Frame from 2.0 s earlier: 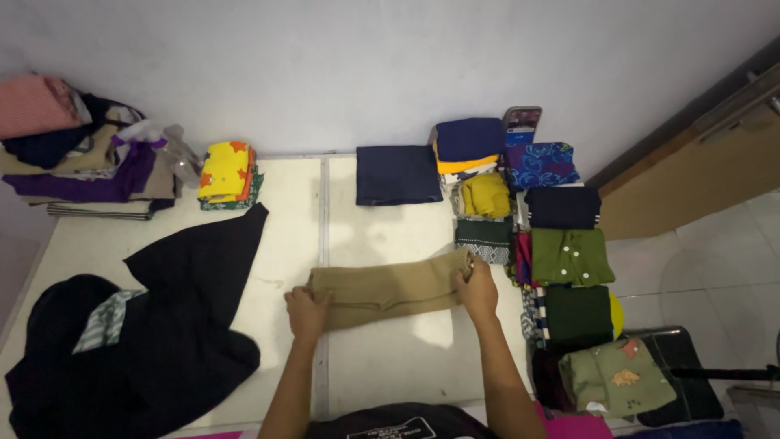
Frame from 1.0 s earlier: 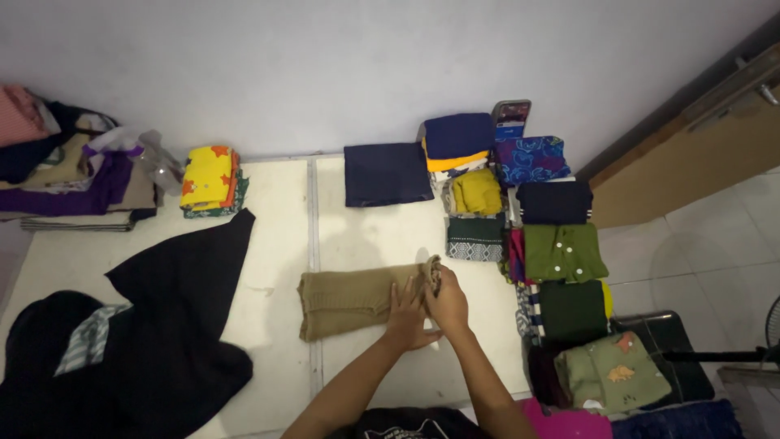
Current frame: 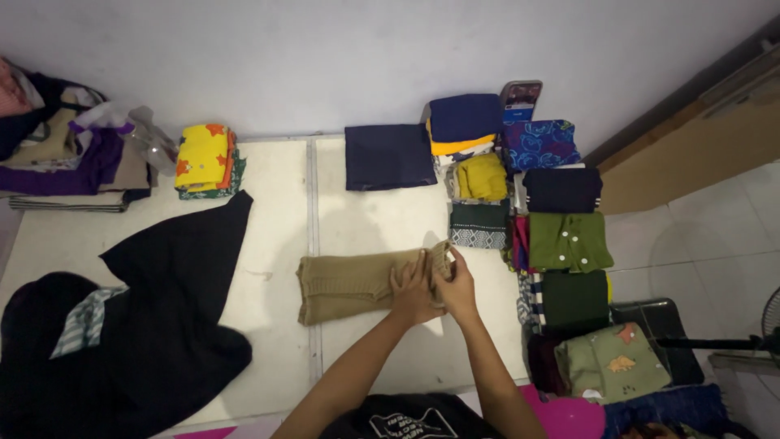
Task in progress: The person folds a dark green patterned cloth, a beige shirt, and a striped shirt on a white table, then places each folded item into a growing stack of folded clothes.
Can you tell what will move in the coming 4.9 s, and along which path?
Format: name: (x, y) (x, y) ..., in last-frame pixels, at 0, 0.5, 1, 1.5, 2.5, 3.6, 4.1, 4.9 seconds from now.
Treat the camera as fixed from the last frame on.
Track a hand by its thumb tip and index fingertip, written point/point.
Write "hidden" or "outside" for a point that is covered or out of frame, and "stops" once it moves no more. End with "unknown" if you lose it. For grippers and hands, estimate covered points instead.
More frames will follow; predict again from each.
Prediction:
left hand: (446, 310)/(430, 257) (437, 326)/(433, 284) (402, 334)/(394, 296) (400, 333)/(394, 296) (419, 304)/(411, 272) (421, 291)/(414, 280) (430, 310)/(416, 281) (391, 307)/(391, 310)
right hand: (434, 276)/(449, 248) (418, 278)/(430, 252) (397, 290)/(409, 262) (405, 285)/(404, 267) (403, 298)/(403, 278) (422, 278)/(441, 264) (409, 281)/(434, 257) (376, 277)/(384, 249)

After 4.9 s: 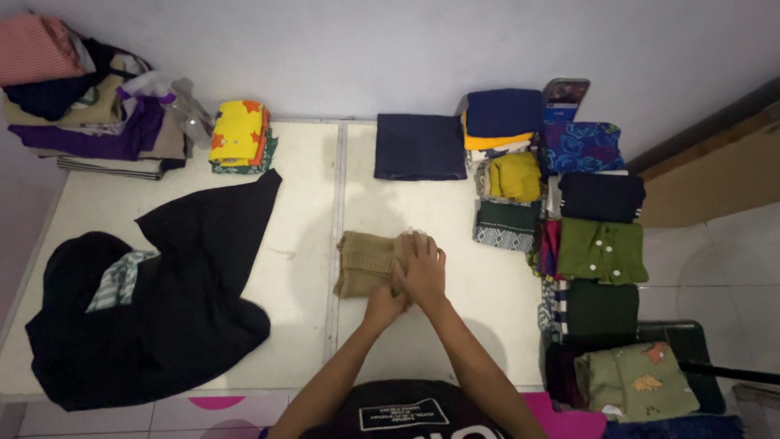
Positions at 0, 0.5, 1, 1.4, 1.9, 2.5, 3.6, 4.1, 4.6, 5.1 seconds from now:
beige shirt: (381, 263) (376, 262) (383, 257) (397, 262) (381, 270) (376, 268) (395, 312) (399, 298) (407, 298) (405, 312)
left hand: (406, 293)/(405, 296) (409, 285)/(399, 263) (426, 278)/(406, 262) (411, 265)/(400, 269) (372, 265)/(364, 266) (364, 263)/(363, 263) (395, 296)/(372, 295) (406, 296)/(388, 287) (416, 287)/(401, 282) (403, 313)/(398, 286)
right hand: (394, 262)/(404, 235) (398, 254)/(400, 233) (418, 250)/(433, 238) (421, 254)/(424, 239) (384, 257)/(382, 243) (373, 257)/(380, 246) (388, 278)/(404, 276) (400, 269)/(402, 261) (424, 250)/(420, 256) (396, 275)/(398, 259)

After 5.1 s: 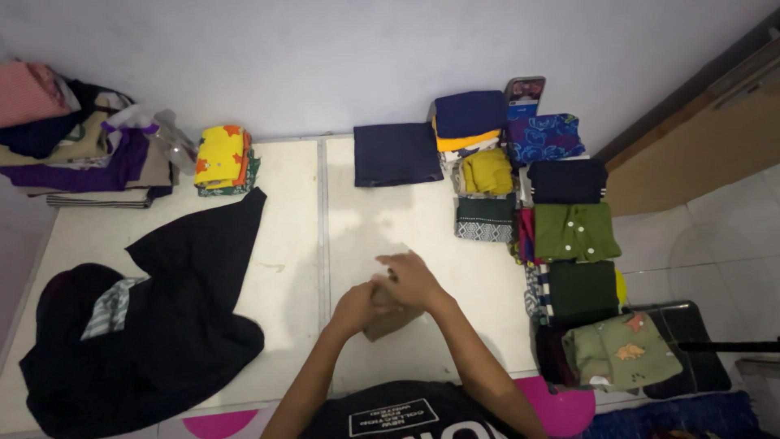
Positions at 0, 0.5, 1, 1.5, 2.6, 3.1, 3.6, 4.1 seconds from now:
beige shirt: (391, 310) (392, 309) (390, 303) (378, 308) (464, 93) (466, 93) (458, 83) (458, 84)
left hand: (390, 312)/(384, 287) (390, 324)/(386, 292) (381, 314)/(379, 276) (371, 302)/(367, 272) (370, 288)/(361, 272) stops
right hand: (378, 275)/(380, 261) (368, 272)/(379, 268) (373, 301)/(385, 285) (376, 318)/(376, 287) (473, 92)/(484, 98) (475, 89)/(492, 105) (464, 79)/(482, 68) (439, 95)/(461, 75)

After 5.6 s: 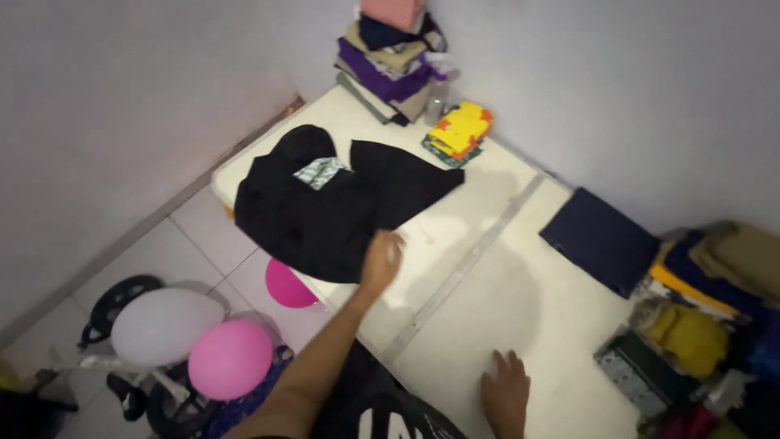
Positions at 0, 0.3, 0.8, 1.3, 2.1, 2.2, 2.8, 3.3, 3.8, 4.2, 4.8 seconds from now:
light blue and white striped shirt: (319, 172) (328, 170) (335, 175) (350, 83) (421, 254) (430, 259) (442, 307) (456, 324) (467, 323) (517, 313) (521, 295)
left hand: (396, 250)/(401, 245) (324, 183)/(323, 168) (316, 178)/(311, 173) (310, 79)/(312, 84) (373, 193)/(374, 199) (369, 191)/(358, 192) (434, 289)/(455, 278) (508, 306)/(474, 321) (460, 266)/(445, 264) (508, 225)/(504, 223) (434, 302)/(443, 300)
right hand: (487, 378)/(497, 354) (488, 378)/(500, 358) (486, 363)/(498, 347) (476, 352)/(484, 348) (491, 279)/(489, 267) (518, 306)/(516, 293) (451, 291)/(460, 294) (473, 361)/(495, 320) (523, 417)/(521, 413) (610, 365)/(619, 361) (554, 395)/(557, 381)

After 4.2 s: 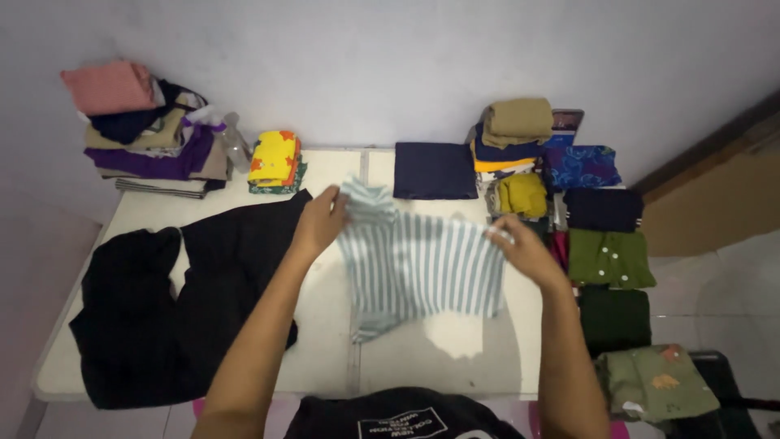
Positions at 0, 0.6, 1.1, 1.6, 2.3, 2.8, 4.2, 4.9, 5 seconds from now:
light blue and white striped shirt: (414, 261) (414, 244) (410, 266) (408, 281) (416, 284) (417, 286) (412, 278) stops
left hand: (347, 204)/(346, 204) (350, 306)/(356, 298) (355, 330)/(360, 327) (352, 328)/(353, 325) (360, 302)/(357, 286) (373, 290)/(359, 288) (389, 306)/(385, 283) (377, 232)/(370, 214) (374, 231)/(368, 212)
right hand: (489, 244)/(491, 237) (485, 295)/(479, 283) (465, 328)/(463, 322) (476, 338)/(478, 332) (476, 305)/(481, 310) (476, 308)/(480, 308) (434, 308)/(439, 283) (458, 248)/(455, 233) (458, 248)/(455, 235)

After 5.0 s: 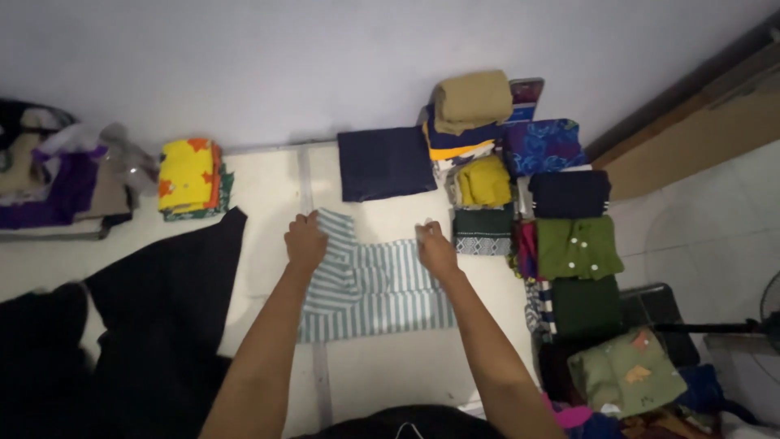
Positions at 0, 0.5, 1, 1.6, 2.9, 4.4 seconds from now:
light blue and white striped shirt: (373, 287) (375, 289) (376, 308) (377, 315) (377, 310) (399, 309)
left hand: (326, 237)/(316, 215) (331, 236)/(322, 234) (314, 313)/(326, 295) (320, 349)/(313, 340) (326, 317)/(290, 304) (367, 342)/(369, 335)
right hand: (422, 245)/(417, 230) (421, 249)/(423, 244) (432, 283)/(431, 279) (440, 316)/(433, 301) (399, 306)/(397, 280) (362, 310)/(361, 299)

